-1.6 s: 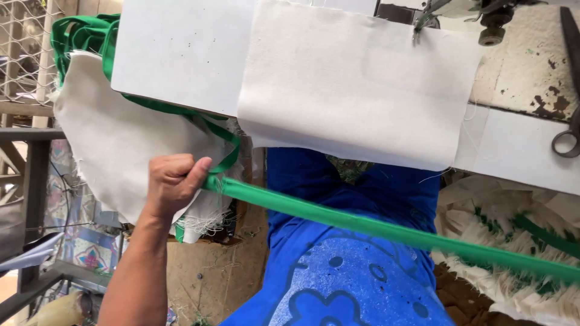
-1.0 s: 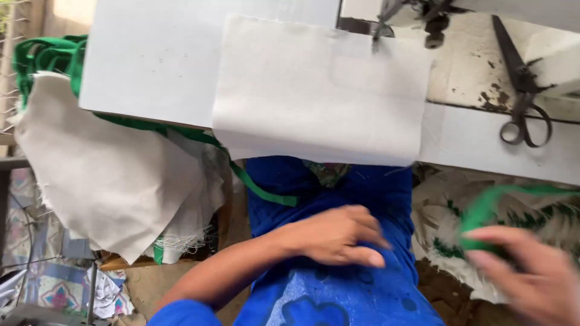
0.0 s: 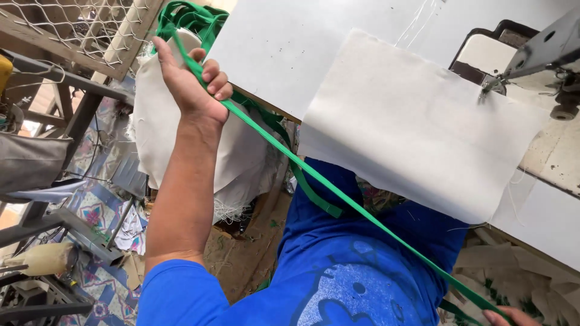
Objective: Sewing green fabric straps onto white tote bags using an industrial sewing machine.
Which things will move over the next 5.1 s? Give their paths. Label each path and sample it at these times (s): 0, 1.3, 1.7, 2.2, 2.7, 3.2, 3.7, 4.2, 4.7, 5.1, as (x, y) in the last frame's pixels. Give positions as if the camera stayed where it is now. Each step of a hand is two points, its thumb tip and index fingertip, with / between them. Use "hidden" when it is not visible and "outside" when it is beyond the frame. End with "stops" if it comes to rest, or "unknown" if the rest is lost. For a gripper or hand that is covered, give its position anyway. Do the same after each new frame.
green fabric strap: (326, 184) (451, 250) (459, 262) (465, 265) (469, 268) (544, 282) (431, 234) (478, 210) (441, 159) (439, 155)
black metal scissors: outside outside outside (527, 318) (531, 306) outside outside outside stops
left hand: (162, 42)/(201, 58) (489, 191)/(485, 200) (522, 228)/(512, 234) (538, 256)/(526, 264) (520, 259)/(520, 270) (545, 290)/(525, 295) (392, 277)/(387, 269) (503, 185)/(488, 193) (469, 104)/(465, 104) (462, 128)/(464, 114)

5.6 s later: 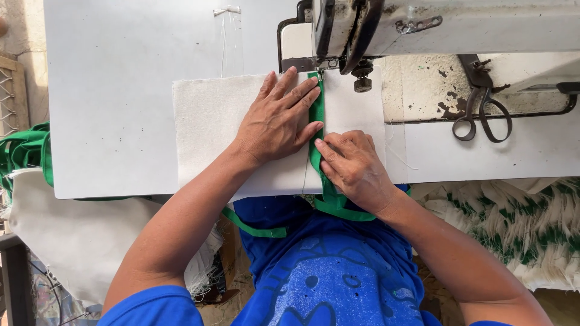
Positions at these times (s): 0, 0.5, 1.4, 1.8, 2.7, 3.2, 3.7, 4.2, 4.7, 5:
green fabric strap: (316, 152) (315, 151) (316, 141) (314, 142) (319, 159) (315, 158) (319, 161) (320, 160) (318, 151) (317, 130)
white tote bag fabric panel: (279, 136) (278, 136) (277, 132) (277, 131) (276, 132) (277, 134) (277, 131) (276, 132) (278, 133) (276, 122)
left hand: (322, 121)/(318, 89) (323, 124)/(318, 89) (323, 127)/(317, 94) (322, 118)/(316, 83) (310, 190)/(306, 174) (243, 282)/(229, 281) (320, 153)/(315, 128) (321, 159)/(317, 128) (322, 167)/(317, 130) (321, 149)/(315, 114)
right hand: (320, 158)/(316, 142) (316, 170)/(311, 145) (318, 173)/(314, 150) (318, 170)/(311, 144) (318, 224)/(317, 201) (316, 218)/(313, 205) (323, 208)/(320, 191) (324, 206)/(317, 195) (322, 207)/(316, 195) (322, 184)/(317, 173)

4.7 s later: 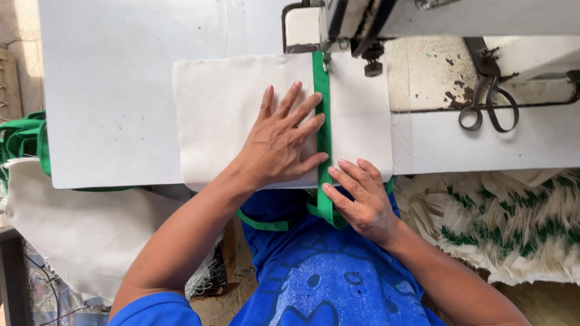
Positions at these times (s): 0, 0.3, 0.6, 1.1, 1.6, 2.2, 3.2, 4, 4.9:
green fabric strap: (324, 140) (323, 119) (322, 90) (322, 91) (325, 119) (323, 120) (325, 118) (320, 97) (320, 98)
white tote bag fabric panel: (283, 122) (281, 111) (280, 95) (276, 90) (281, 80) (278, 76) (281, 78) (253, 47) (252, 44)
left hand: (327, 157)/(322, 119) (326, 138)/(320, 103) (324, 102)/(318, 65) (324, 72)/(313, 32) (324, 135)/(316, 94) (319, 150)/(317, 97) (326, 151)/(322, 115) (321, 74)/(313, 35) (318, 71)/(321, 36)
right hand: (328, 197)/(322, 185) (327, 174)/(323, 163) (328, 135)/(324, 129) (330, 107)/(322, 96) (316, 191)/(311, 170) (319, 200)/(312, 181) (327, 202)/(319, 186) (326, 125)/(318, 112) (328, 155)/(309, 145)

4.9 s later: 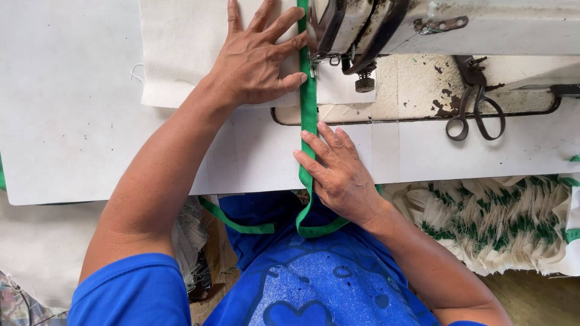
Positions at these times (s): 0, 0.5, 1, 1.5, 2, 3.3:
green fabric strap: (309, 104) (316, 98) (322, 94) (289, 76) (280, 75) (272, 69)
white tote bag fabric panel: (236, 45) (235, 71) (235, 94) (235, 116) (227, 107) (234, 112)
right hand: (317, 164)/(298, 154) (452, 154)/(439, 144) (381, 199)/(368, 189) (361, 93)/(383, 86) (321, 133)/(329, 71) (329, 127)/(326, 68)

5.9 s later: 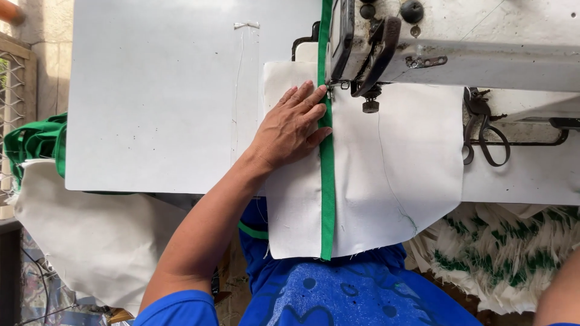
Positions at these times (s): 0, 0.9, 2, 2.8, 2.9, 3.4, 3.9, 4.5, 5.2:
green fabric strap: (326, 136) (331, 130) (329, 116) (330, 96) (331, 82) (328, 48) (330, 35) outside (211, 108)
white tote bag fabric panel: (358, 158) (359, 139) (359, 124) (352, 110) (347, 101) (315, 49) (314, 34) (323, 7) (239, 94)
left hand: (332, 131)/(325, 110) (338, 167)/(333, 134) (325, 186)/(327, 166) (308, 179)/(333, 171) (308, 171)/(333, 161) (312, 117)/(326, 104) (316, 117)/(327, 104) (325, 43)/(331, 32) (297, 110)/(285, 80)

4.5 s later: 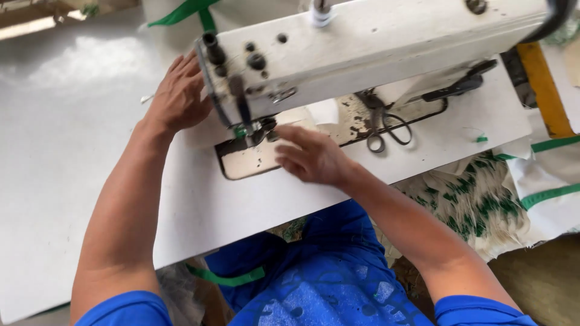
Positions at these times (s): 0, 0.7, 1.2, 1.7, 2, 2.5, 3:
green fabric strap: (204, 16) (128, 179) (141, 181) (165, 165) (90, 259) (41, 295) (19, 300)
white tote bag fabric panel: (204, 63) (154, 157) (163, 149) (131, 156) (116, 193) (97, 208) (85, 206)
black metal scissors: (381, 116) (381, 116) (381, 116) (381, 116) (381, 116) (376, 152) (241, 242)
left hand: (218, 90)/(220, 80) (216, 153)/(196, 130) (224, 157)/(204, 130) (175, 183)/(152, 156) (197, 207)/(175, 174) (196, 225)/(175, 190) (195, 223)/(173, 189)

